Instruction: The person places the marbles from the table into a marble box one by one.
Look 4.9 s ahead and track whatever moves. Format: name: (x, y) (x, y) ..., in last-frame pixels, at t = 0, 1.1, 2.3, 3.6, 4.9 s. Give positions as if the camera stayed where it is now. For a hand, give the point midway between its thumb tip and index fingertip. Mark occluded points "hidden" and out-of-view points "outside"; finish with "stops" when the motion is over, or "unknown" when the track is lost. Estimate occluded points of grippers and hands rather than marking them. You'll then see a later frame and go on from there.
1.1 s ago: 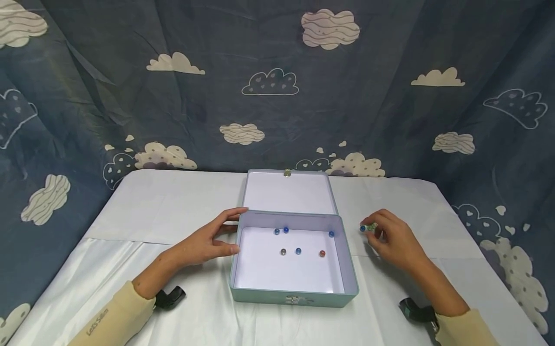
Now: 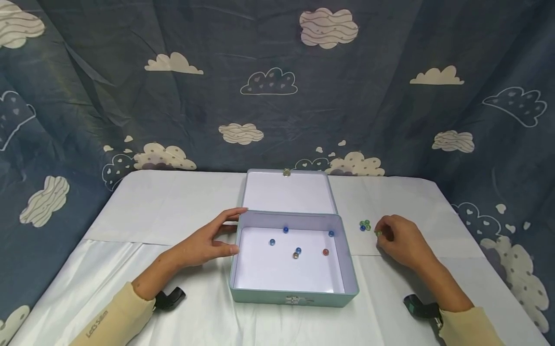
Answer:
yellow-green glass marble: (379, 234) (347, 236) (301, 263) stops
pale yellowish glass marble: (368, 228) hidden hidden (369, 229) (355, 234)
right hand: (384, 234) (355, 236) (354, 238) (378, 229) (362, 232)

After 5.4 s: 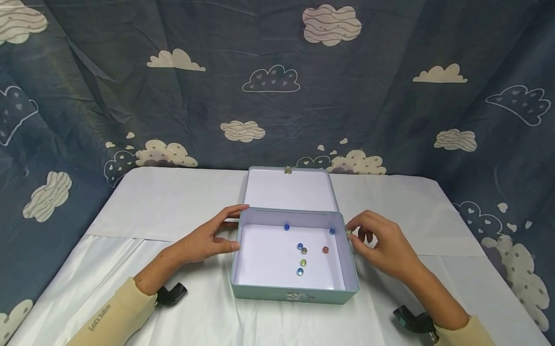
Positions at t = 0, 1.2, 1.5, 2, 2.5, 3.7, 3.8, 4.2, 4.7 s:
pale yellowish glass marble: (349, 233) (344, 237) (307, 255) stops
green glass marble: (368, 221) (368, 221) (368, 221) (368, 221) (368, 221) (372, 234) (372, 233) (364, 228) (352, 232)
right hand: (355, 233) (353, 238) (353, 238) (362, 228) (373, 224) (379, 231) (378, 231) (371, 227) (360, 232)

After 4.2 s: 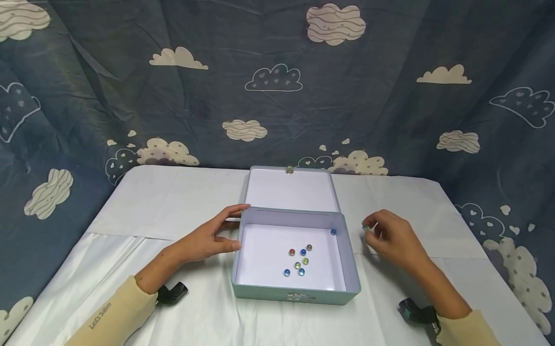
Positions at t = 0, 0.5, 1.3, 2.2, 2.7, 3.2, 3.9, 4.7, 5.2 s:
green glass marble: (366, 229) (354, 233) (349, 243) (314, 252) stops
blue glass marble: (365, 227) (365, 227) (365, 227) (365, 227) (365, 227) (365, 227) (362, 229) (350, 240) (321, 252)
right hand: (373, 228) (361, 233) (355, 243) (364, 230) (371, 226) (375, 229) (369, 228) (356, 242) (354, 242)

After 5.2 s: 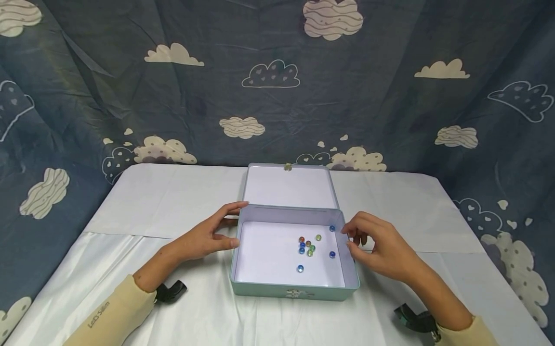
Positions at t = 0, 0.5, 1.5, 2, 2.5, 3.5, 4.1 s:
green glass marble: hidden hidden (365, 229) (363, 230) (356, 228) (347, 236) (335, 250)
right hand: (353, 239) (365, 224) (371, 228) (370, 230) (363, 228) (354, 237) unknown

